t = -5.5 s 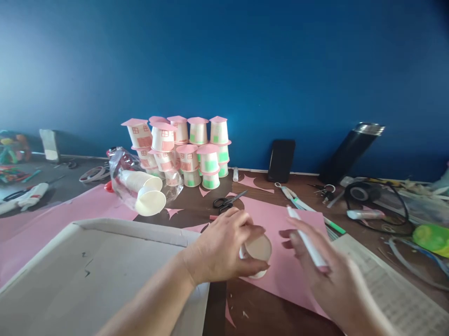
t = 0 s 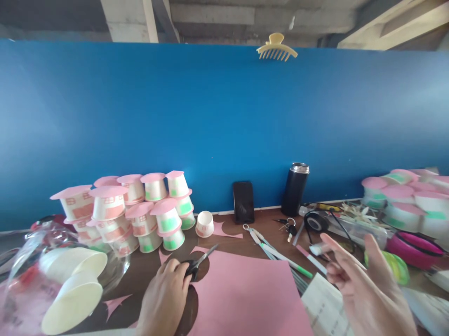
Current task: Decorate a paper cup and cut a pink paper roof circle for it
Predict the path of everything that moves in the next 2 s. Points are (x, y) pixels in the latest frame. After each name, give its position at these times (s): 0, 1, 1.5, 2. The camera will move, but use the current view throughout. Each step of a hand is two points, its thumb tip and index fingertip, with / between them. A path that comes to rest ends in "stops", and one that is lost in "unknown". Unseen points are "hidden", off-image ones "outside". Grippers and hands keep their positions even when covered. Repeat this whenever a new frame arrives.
black-handled scissors: (196, 265) (249, 296) (280, 280) (312, 263)
left hand: (183, 272)/(189, 271) (230, 308)/(231, 298) unknown

